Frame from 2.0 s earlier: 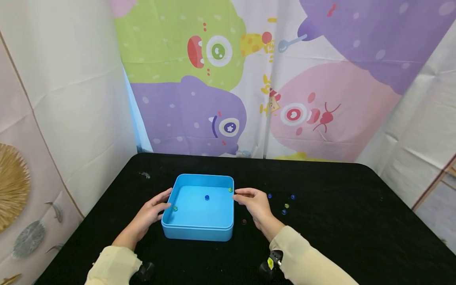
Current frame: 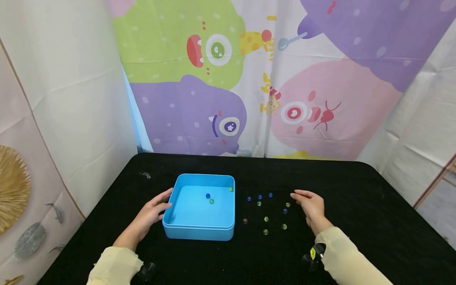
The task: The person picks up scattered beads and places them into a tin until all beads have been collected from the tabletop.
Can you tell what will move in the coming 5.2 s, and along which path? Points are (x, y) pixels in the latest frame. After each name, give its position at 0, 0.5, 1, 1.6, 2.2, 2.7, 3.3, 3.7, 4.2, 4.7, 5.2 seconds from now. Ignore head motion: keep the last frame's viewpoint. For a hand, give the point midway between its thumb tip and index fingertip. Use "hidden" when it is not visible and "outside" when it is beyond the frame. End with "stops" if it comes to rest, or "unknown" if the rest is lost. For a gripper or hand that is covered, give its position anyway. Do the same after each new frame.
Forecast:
blue glass bead: (294, 196) (294, 196) (293, 195) (294, 194) (288, 192) (277, 190) (263, 187) (254, 185) (244, 182) (230, 183) (217, 183)
right hand: (288, 190) (292, 190) (288, 193) (288, 193) (282, 190) (272, 188) (258, 186) (250, 184) (241, 181) (226, 181) (214, 181)

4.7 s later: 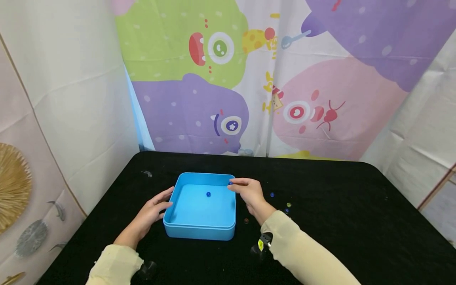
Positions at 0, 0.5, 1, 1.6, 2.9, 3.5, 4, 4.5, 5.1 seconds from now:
blue glass bead: (231, 183) (218, 183) (209, 185) (223, 202) stops
right hand: (228, 181) (215, 181) (207, 183) (209, 182) (220, 186) (234, 189) (246, 192) (261, 193) (277, 193)

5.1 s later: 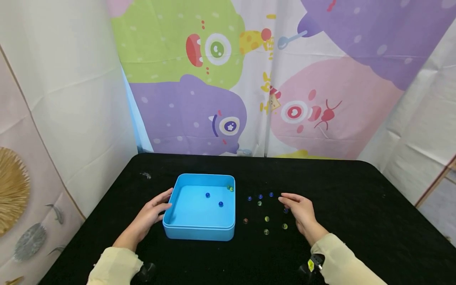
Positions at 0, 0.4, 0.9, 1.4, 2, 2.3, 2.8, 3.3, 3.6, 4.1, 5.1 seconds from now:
green glass bead: (288, 204) (288, 204) (288, 204) (288, 204) (290, 201) (288, 198) (277, 194) (267, 192) (261, 191) (253, 188) (231, 185)
right hand: (276, 192) (284, 193) (284, 200) (283, 202) (284, 200) (282, 196) (273, 192) (262, 190) (257, 188) (249, 186) (228, 183)

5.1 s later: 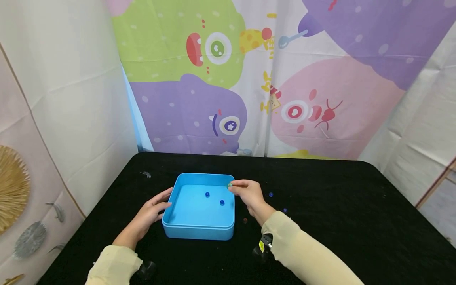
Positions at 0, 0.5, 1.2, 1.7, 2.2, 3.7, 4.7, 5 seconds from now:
green glass bead: (230, 184) (217, 182) (210, 182) (185, 215) stops
right hand: (228, 183) (217, 182) (209, 180) (211, 179) (219, 185) (261, 202) (281, 205) (279, 206)

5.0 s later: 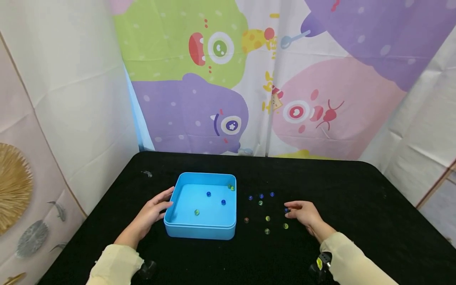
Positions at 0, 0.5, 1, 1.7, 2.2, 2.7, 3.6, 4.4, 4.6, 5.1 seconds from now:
blue glass bead: (286, 211) (286, 209) (288, 204) (279, 199) (271, 191) (261, 187) (243, 181) (223, 180) (219, 180) (214, 180)
right hand: (280, 206) (280, 206) (281, 201) (274, 195) (266, 189) (257, 185) (239, 179) (219, 179) (216, 179) (211, 178)

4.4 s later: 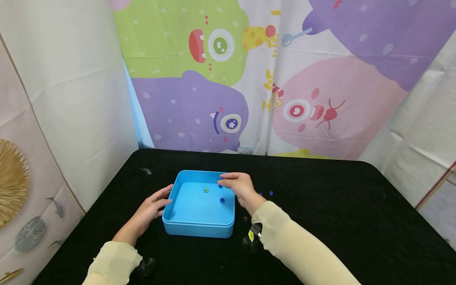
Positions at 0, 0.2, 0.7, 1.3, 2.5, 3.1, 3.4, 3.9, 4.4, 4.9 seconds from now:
blue glass bead: (221, 178) (217, 178) (212, 178) (177, 218) stops
right hand: (218, 177) (215, 177) (210, 177) (217, 178) (249, 193) (271, 197) (276, 205) (278, 219) (277, 220) (276, 213)

